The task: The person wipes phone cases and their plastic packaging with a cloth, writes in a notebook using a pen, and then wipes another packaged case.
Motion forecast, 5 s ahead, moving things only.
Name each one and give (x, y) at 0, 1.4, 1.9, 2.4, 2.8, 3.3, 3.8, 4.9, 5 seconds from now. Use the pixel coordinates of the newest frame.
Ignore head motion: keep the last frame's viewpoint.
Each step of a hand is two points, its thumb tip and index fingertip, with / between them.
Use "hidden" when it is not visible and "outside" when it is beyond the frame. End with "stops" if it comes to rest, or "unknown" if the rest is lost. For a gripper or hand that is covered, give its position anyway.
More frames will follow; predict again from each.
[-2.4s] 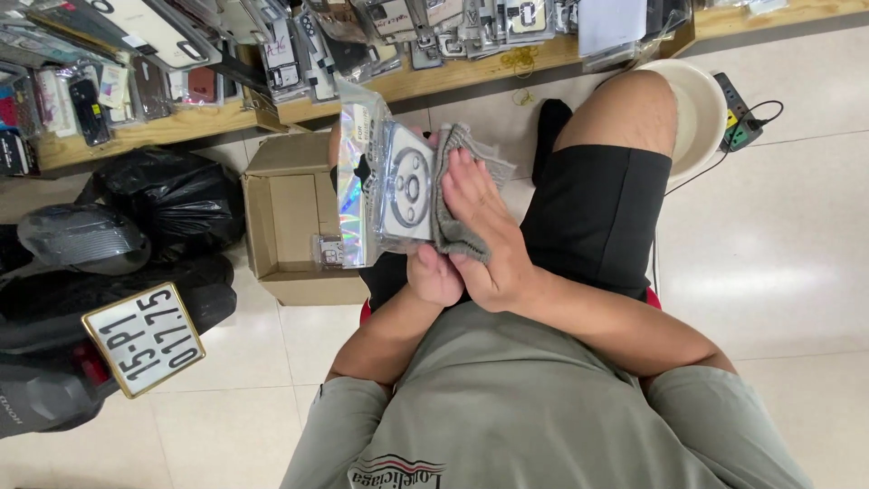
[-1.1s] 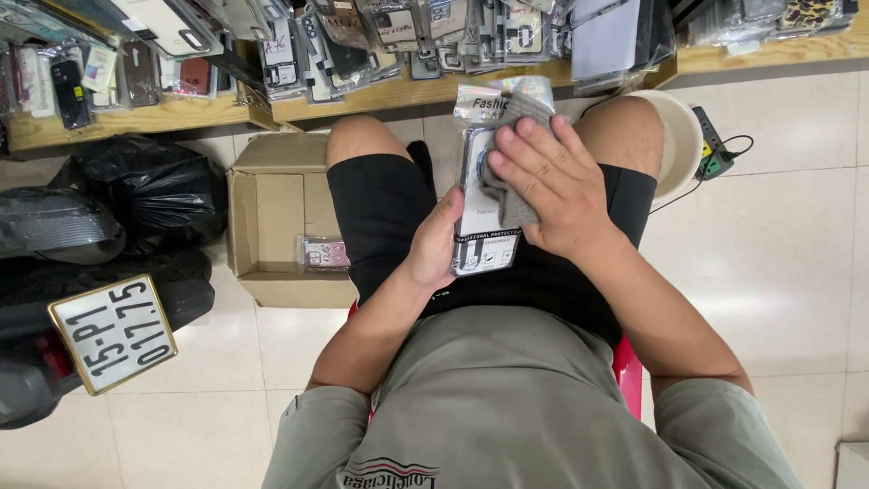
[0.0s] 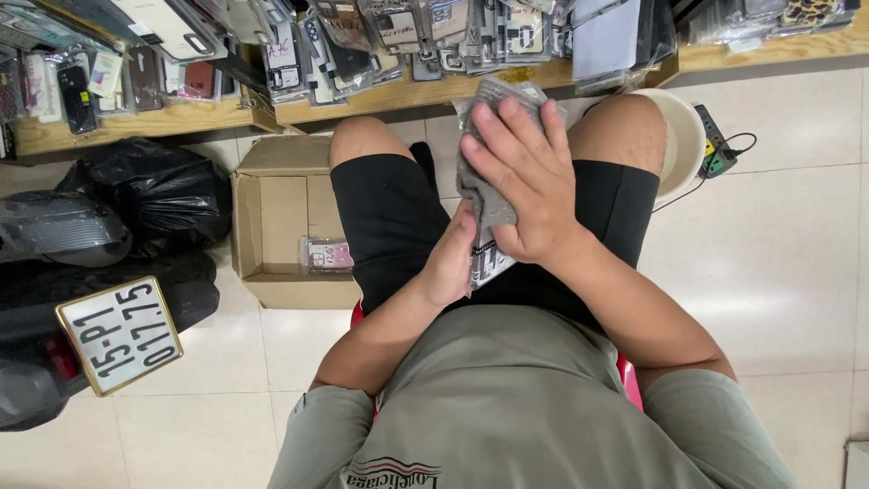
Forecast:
clear phone case in plastic packaging: (496, 187) (471, 168) (397, 123) (443, 143) (466, 168) (455, 161) (405, 157) (419, 241) (419, 231)
gray cleaning cloth: (496, 163) (484, 155) (460, 240) (543, 201) (514, 211) (500, 238) (545, 192) (474, 225) (489, 198)
left hand: (468, 217)/(491, 183) (435, 194)/(456, 162) (374, 142)/(395, 79) (433, 161)/(447, 153) (459, 178)/(458, 207) (457, 174)/(446, 203) (421, 183)/(431, 205) (456, 211)/(463, 193) (448, 219)/(460, 199)
right hand: (500, 235)/(462, 141) (458, 250)/(430, 165) (487, 307)/(430, 254) (547, 210)/(522, 171) (505, 277)/(472, 250) (500, 307)/(475, 263) (608, 191)/(559, 178) (471, 299)/(424, 230) (474, 262)/(446, 199)

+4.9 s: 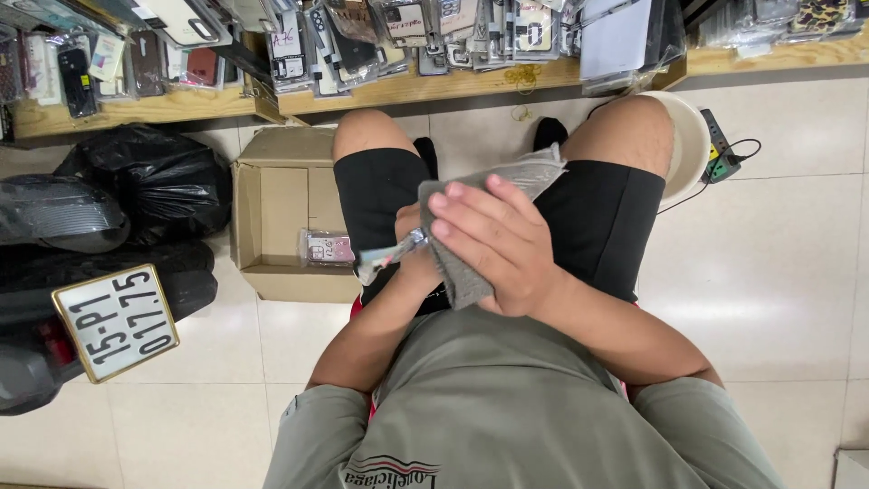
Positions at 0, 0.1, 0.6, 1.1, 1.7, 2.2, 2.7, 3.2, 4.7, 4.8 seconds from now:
clear phone case in plastic packaging: (424, 238) (424, 228) (443, 222) (423, 235) (440, 238) (439, 224) (426, 164) (450, 147) (452, 191) (459, 204)
gray cleaning cloth: (482, 224) (498, 197) (558, 168) (524, 183) (531, 192) (491, 211) (529, 198) (461, 217) (464, 239) (474, 217)
left hand: (462, 209)/(470, 192) (454, 217)/(466, 197) (463, 220)/(466, 196) (464, 212)/(466, 198) (467, 230)/(472, 202) (473, 210)/(474, 192) (451, 209)/(443, 174) (423, 172)/(435, 166) (445, 179)/(435, 136) (445, 192)/(447, 146)
right hand: (476, 299)/(431, 227) (480, 262)/(454, 197) (591, 167)/(576, 126) (515, 229)/(494, 176) (534, 197)/(520, 163) (491, 246)/(468, 194) (529, 184)/(524, 209) (456, 298)/(423, 226) (477, 282)/(442, 245) (483, 263)/(451, 221)

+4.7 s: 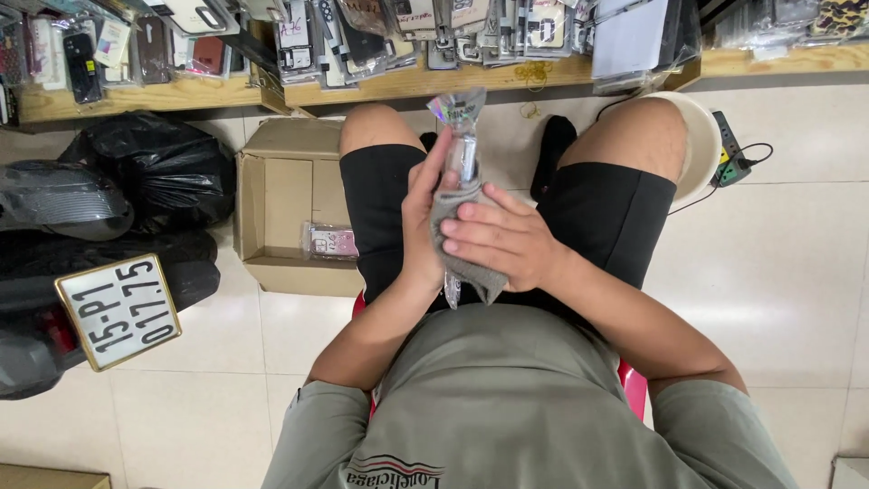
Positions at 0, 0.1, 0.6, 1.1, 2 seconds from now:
clear phone case in plastic packaging: (459, 190) (465, 204) (446, 170) (470, 243) (467, 204)
gray cleaning cloth: (470, 239) (480, 218) (471, 261) (501, 205) (489, 234)
left hand: (452, 178)/(443, 134) (452, 192)/(455, 144) (437, 165)/(435, 124) (452, 203)/(482, 165) (485, 239)/(481, 236)
right hand: (482, 283)/(447, 245) (489, 264)/(457, 221) (480, 311)/(446, 269) (503, 236)/(484, 186) (487, 286)/(464, 247)

